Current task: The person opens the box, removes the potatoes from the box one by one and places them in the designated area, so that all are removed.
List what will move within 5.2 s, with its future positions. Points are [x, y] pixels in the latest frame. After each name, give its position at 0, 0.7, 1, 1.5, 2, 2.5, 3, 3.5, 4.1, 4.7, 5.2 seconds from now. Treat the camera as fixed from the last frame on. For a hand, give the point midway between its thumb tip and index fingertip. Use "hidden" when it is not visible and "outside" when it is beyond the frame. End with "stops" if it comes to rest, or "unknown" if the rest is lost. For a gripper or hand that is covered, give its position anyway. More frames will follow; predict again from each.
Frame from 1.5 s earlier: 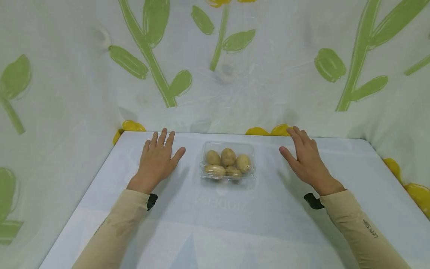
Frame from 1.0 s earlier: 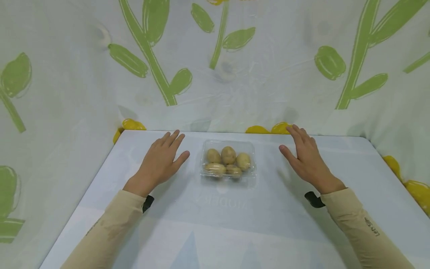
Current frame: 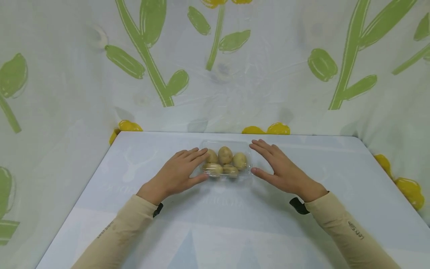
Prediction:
right hand: [250, 158] [237, 169] [236, 170] [235, 170] [235, 171] [235, 171] [235, 170] [235, 170] [235, 169] [236, 168] [239, 164]

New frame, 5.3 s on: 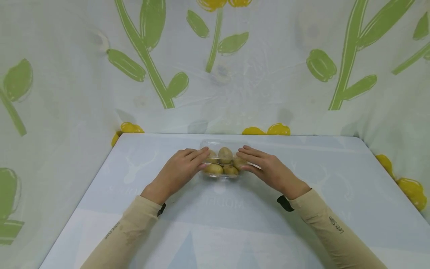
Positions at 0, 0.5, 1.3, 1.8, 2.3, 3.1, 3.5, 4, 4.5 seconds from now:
clear plastic clamshell box: [225, 158] [225, 157] [225, 155] [225, 151] [225, 149] stops
left hand: [206, 160] [202, 155] [197, 137] [198, 127] [198, 120] [200, 125] [201, 128] [200, 132] [200, 134]
right hand: [240, 164] [246, 157] [254, 144] [254, 132] [252, 122] [251, 124] [251, 126] [249, 134] [248, 137]

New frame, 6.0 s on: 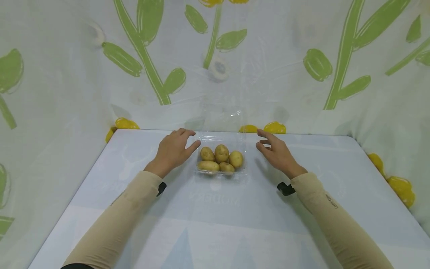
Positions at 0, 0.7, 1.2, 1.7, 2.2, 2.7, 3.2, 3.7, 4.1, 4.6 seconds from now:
left hand: [195, 139] [201, 159] stops
right hand: [256, 138] [254, 138] [241, 142] [228, 143] [220, 147] [218, 152] [216, 153] [215, 153] [214, 152] [214, 148]

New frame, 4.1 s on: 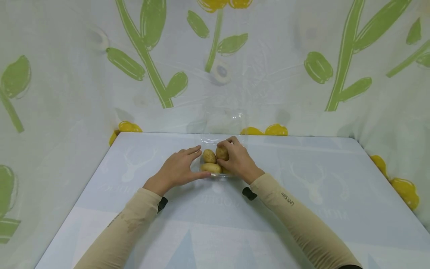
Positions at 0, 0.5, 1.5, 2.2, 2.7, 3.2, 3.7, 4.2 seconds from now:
brownish oval potato: [222, 152] [223, 150] [238, 145] [256, 146] [265, 150] [270, 152] stops
right hand: [217, 154] [216, 150] [233, 145] [251, 146] [260, 149] [266, 150] stops

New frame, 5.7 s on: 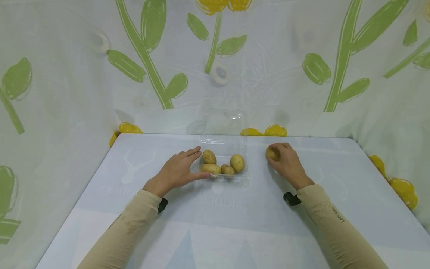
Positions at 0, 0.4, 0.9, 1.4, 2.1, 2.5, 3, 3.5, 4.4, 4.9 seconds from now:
right hand: [269, 154] [270, 153] [270, 149] [259, 147] [239, 154] [231, 160] [231, 166] stops

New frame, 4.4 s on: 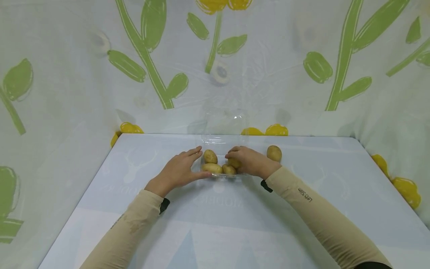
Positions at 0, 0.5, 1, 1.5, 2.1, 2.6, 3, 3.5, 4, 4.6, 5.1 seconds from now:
pale yellow potato: [234, 162] [235, 160] [237, 159] [238, 155] [246, 155] [262, 153] [275, 153] [289, 152] [297, 152] [291, 152] [290, 154]
right hand: [230, 166] [230, 164] [231, 163] [231, 159] [240, 158] [256, 155] [268, 155] [284, 154] [290, 153] [285, 153] [284, 154]

